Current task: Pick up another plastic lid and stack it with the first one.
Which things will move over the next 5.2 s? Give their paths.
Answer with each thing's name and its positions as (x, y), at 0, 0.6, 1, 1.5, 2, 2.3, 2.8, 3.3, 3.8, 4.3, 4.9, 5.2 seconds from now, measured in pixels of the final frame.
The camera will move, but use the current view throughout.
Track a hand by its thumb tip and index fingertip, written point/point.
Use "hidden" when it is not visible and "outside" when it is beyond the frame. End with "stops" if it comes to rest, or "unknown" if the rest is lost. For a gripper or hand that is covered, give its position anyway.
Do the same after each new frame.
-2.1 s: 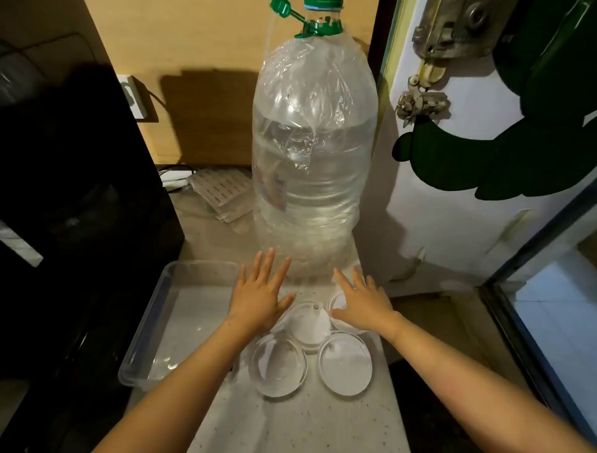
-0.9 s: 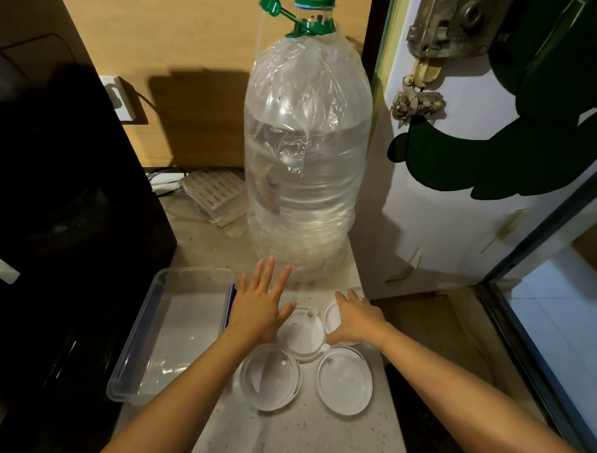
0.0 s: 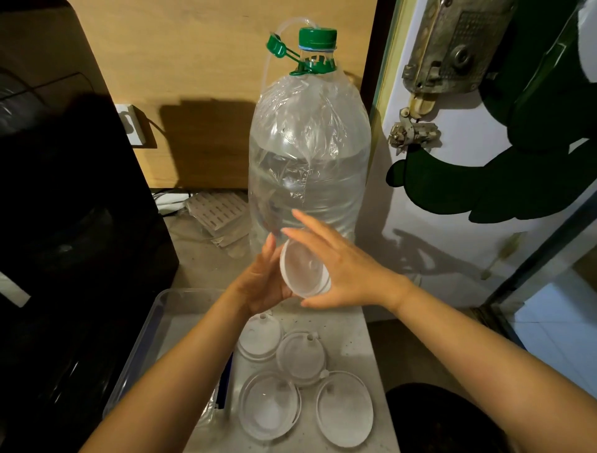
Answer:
white translucent plastic lid: (304, 267) (283, 268) (253, 266) (237, 276) (232, 277) (234, 274) (241, 252) (254, 246) (247, 247) (247, 248) (246, 255) hidden
white translucent plastic lid: (260, 335) (260, 335) (260, 335) (260, 335) (254, 329) (266, 306) (287, 243) (273, 231) (252, 241) (255, 245) (254, 253) (248, 270)
left hand: (285, 237)/(328, 238) (278, 260)/(313, 246) (247, 277)/(274, 237) (238, 289)/(259, 244) (233, 289)/(253, 247) (233, 286)/(253, 247) (250, 261)/(250, 227) (271, 251)/(268, 218) (270, 258)/(274, 219) (269, 260)/(279, 225) (275, 268)/(279, 234) (261, 275)/(263, 241)
right hand: (297, 299)/(280, 224) (282, 309)/(276, 206) (272, 313)/(294, 242) (246, 362)/(262, 307) (245, 351)/(265, 305) (256, 334)/(276, 288) (290, 270)/(298, 212) (300, 259)/(277, 209) (280, 265)/(253, 205) (273, 279)/(248, 222) (262, 304)/(247, 230) (286, 319)/(285, 251)

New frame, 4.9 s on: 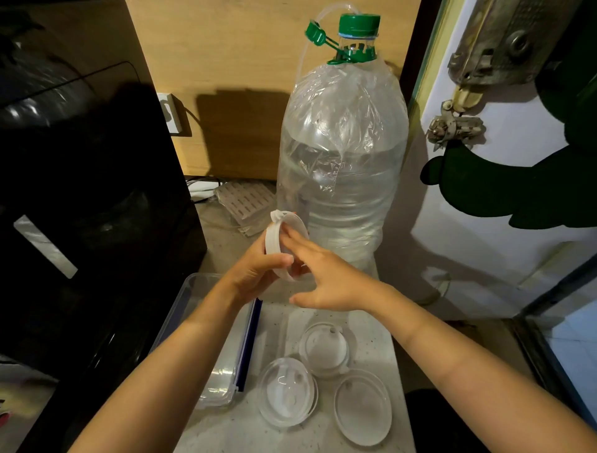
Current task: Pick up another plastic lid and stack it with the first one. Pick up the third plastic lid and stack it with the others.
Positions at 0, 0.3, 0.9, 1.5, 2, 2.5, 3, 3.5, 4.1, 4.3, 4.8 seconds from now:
white translucent plastic lid: (287, 244) (280, 257) (277, 286) (275, 283) (274, 265) hidden hidden hidden hidden hidden hidden
white translucent plastic lid: (324, 347) (324, 347) (319, 352) (318, 316) (323, 245) (292, 244) (290, 247) (285, 257) (246, 288) (244, 291) (251, 280)
clear plastic lid: (287, 392) (287, 392) (287, 392) (287, 392) (287, 392) (287, 392) (287, 392) (287, 392) (287, 392) (283, 401) (313, 313)
left hand: (302, 260)/(306, 226) (288, 266)/(290, 233) (285, 294)/(291, 260) (281, 296)/(289, 260) (279, 275)/(290, 242) (274, 245)/(298, 225) (282, 254)/(302, 225) (286, 261)/(301, 234) (242, 301)/(260, 259) (239, 304)/(258, 262) (247, 294)/(262, 253)
right hand: (286, 295)/(276, 220) (309, 311)/(311, 244) (326, 384)/(297, 320) (313, 343)/(296, 292) (315, 275)/(344, 223) (296, 276)/(311, 221) (295, 281)/(296, 219) (285, 290)/(293, 218) (271, 425)/(275, 345) (276, 438)/(273, 365) (314, 344)/(290, 276)

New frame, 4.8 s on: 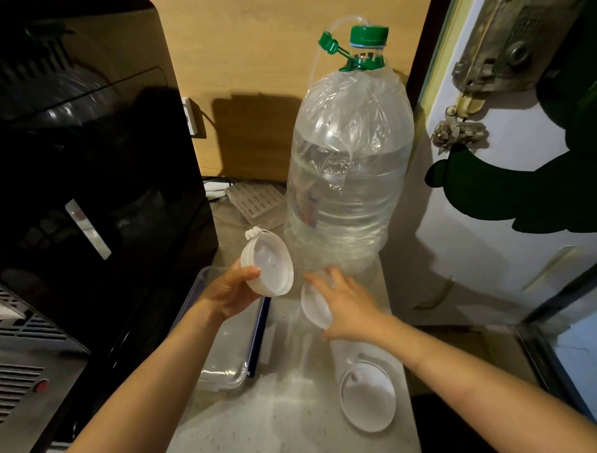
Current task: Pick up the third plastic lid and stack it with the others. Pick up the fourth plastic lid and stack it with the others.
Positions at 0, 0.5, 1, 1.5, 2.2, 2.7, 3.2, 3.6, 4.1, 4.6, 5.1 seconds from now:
white translucent plastic lid: (269, 263) (284, 255) hidden hidden hidden hidden hidden hidden hidden hidden hidden
clear plastic lid: (322, 303) (305, 256) (298, 257) (300, 265) (290, 283) (298, 325) (292, 339) (288, 329) (288, 310) hidden hidden
white translucent plastic lid: (367, 396) (367, 396) (367, 396) (367, 396) (367, 396) (365, 398) (361, 385) (360, 312) (309, 302) (293, 292) (256, 291)
left hand: (264, 277)/(275, 245) (287, 254)/(309, 238) (293, 247)/(320, 235) (305, 261)/(327, 247) (287, 290)/(303, 262) (296, 339)/(307, 296) (292, 353)/(303, 300) (289, 344)/(300, 290) (302, 317)/(316, 271) (293, 303)/(309, 261) (262, 297)/(273, 268)
right hand: (322, 333)/(300, 268) (316, 275)/(276, 241) (312, 269)/(265, 251) (313, 263)/(270, 267) (335, 323)/(301, 262) (334, 424)/(354, 351) (336, 412)/(347, 341) (332, 347)/(347, 269) (290, 349)/(296, 241) (276, 342)/(278, 233) (245, 338)/(243, 239)

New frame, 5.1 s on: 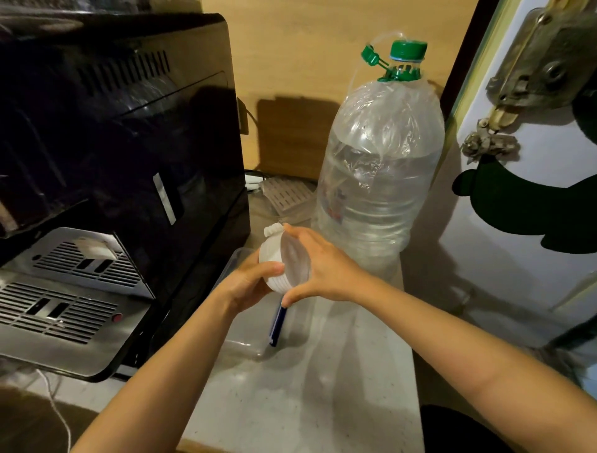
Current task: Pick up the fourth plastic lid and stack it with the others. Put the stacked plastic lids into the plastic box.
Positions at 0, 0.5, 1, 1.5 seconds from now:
white translucent plastic lid: (292, 262) (260, 246) (257, 276) (255, 301)
left hand: (297, 265)/(305, 248) (271, 271)/(255, 226) (260, 302)/(249, 256) (263, 314)/(250, 275)
right hand: (278, 301)/(282, 220) (252, 267)/(260, 229) (253, 287)/(251, 261) (256, 306)/(262, 289)

